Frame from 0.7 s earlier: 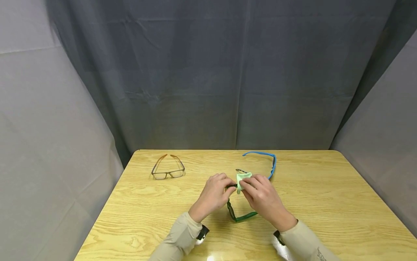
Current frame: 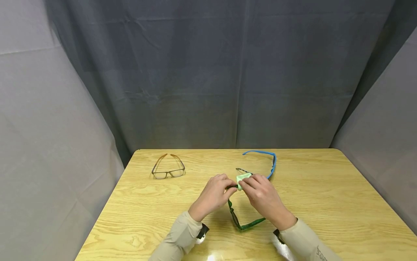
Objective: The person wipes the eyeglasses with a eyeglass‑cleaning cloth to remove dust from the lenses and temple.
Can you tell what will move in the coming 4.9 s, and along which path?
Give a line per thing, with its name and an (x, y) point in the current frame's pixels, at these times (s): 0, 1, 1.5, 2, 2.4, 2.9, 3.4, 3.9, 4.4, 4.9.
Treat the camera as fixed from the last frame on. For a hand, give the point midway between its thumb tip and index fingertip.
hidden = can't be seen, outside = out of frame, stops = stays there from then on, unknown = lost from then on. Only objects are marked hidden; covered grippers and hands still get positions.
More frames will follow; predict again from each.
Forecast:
light green cleaning cloth: (242, 180) (245, 180) (247, 180) (249, 179) (250, 179) (253, 179) (255, 178) (257, 179) stops
right hand: (247, 183) (250, 184) (252, 184) (254, 183) (255, 182) (257, 181) (260, 180) (262, 180) (263, 180) (265, 181)

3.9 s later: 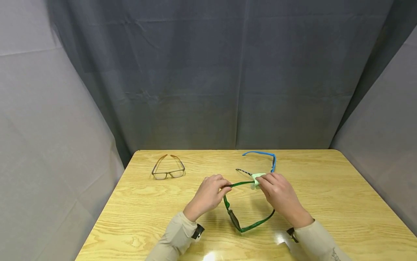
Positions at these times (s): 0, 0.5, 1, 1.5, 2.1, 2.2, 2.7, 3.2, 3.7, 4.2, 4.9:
green-framed sunglasses: (229, 210) (229, 210) (229, 210) (228, 210) (226, 211) (225, 210) (217, 209) (214, 211) (209, 209) (207, 208) (197, 206)
light green cleaning cloth: (257, 179) (257, 180) (259, 181) (261, 181) (264, 181) (266, 181) (270, 182) (271, 184) stops
left hand: (238, 187) (237, 187) (236, 187) (235, 187) (233, 187) (232, 187) (221, 185) (213, 186) (204, 186) (200, 187) (188, 192)
right hand: (261, 180) (262, 181) (265, 181) (266, 180) (270, 180) (272, 180) (275, 179) (279, 182) (278, 184) stops

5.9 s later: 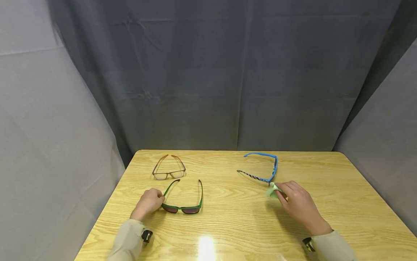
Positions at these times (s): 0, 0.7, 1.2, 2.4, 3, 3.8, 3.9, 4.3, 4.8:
green-framed sunglasses: (181, 206) (172, 206) (166, 206) stops
light green cleaning cloth: (273, 190) (274, 191) (276, 190) (279, 188) (281, 189) stops
left hand: (170, 199) (160, 200) (155, 200) (208, 181) (240, 185) (266, 177) (268, 177) (267, 180) (268, 182)
right hand: (279, 188) (280, 186) (283, 187) (287, 186) (290, 186) (292, 186) stops

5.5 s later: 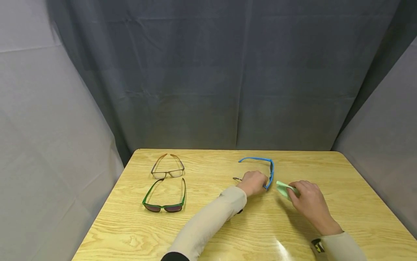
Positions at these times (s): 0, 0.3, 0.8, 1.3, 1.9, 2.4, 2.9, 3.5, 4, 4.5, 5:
light green cleaning cloth: (283, 188) (283, 188) (282, 188) (282, 188) (282, 188) (281, 186) (280, 182) (275, 181) (270, 177) (266, 174) (260, 178)
blue-framed sunglasses: (270, 173) (271, 175) (268, 174) (262, 175) (256, 175) (254, 175) (253, 178) stops
left hand: (268, 187) (267, 188) (269, 180) (265, 175) (253, 172) (243, 172) (239, 177) stops
right hand: (293, 187) (292, 187) (291, 186) (291, 186) (291, 186) (290, 184) (288, 181) (279, 179) (276, 180) (275, 179) (271, 182)

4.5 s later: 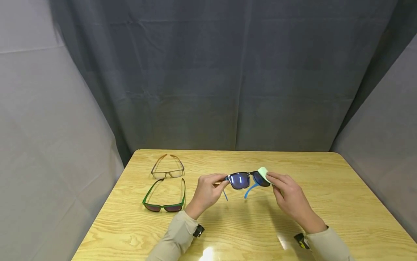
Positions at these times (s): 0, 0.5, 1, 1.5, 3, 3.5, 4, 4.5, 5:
light green cleaning cloth: (265, 174) (259, 177) (259, 180) (265, 176) (270, 174) (263, 173) (257, 172) (252, 173) (249, 174)
right hand: (274, 179) (270, 182) (271, 185) (276, 182) (280, 180) (272, 178) (263, 179) (258, 182) (258, 182)

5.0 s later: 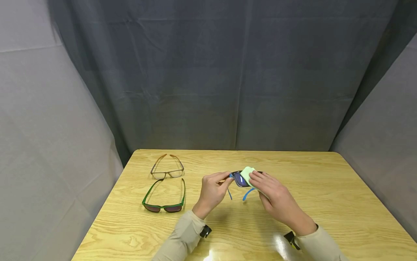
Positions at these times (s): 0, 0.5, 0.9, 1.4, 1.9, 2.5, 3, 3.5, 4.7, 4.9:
light green cleaning cloth: (249, 175) (247, 178) (246, 178) (245, 178) (244, 176) (251, 172) (262, 169) (274, 173) (281, 179) (282, 178)
blue-framed sunglasses: (248, 179) (251, 178) (252, 178) (253, 178) (253, 177) (252, 182) (254, 180) (255, 181) (258, 185) (259, 186)
right hand: (258, 182) (257, 187) (256, 188) (254, 188) (253, 185) (260, 180) (271, 176) (280, 173) (285, 174) (286, 174)

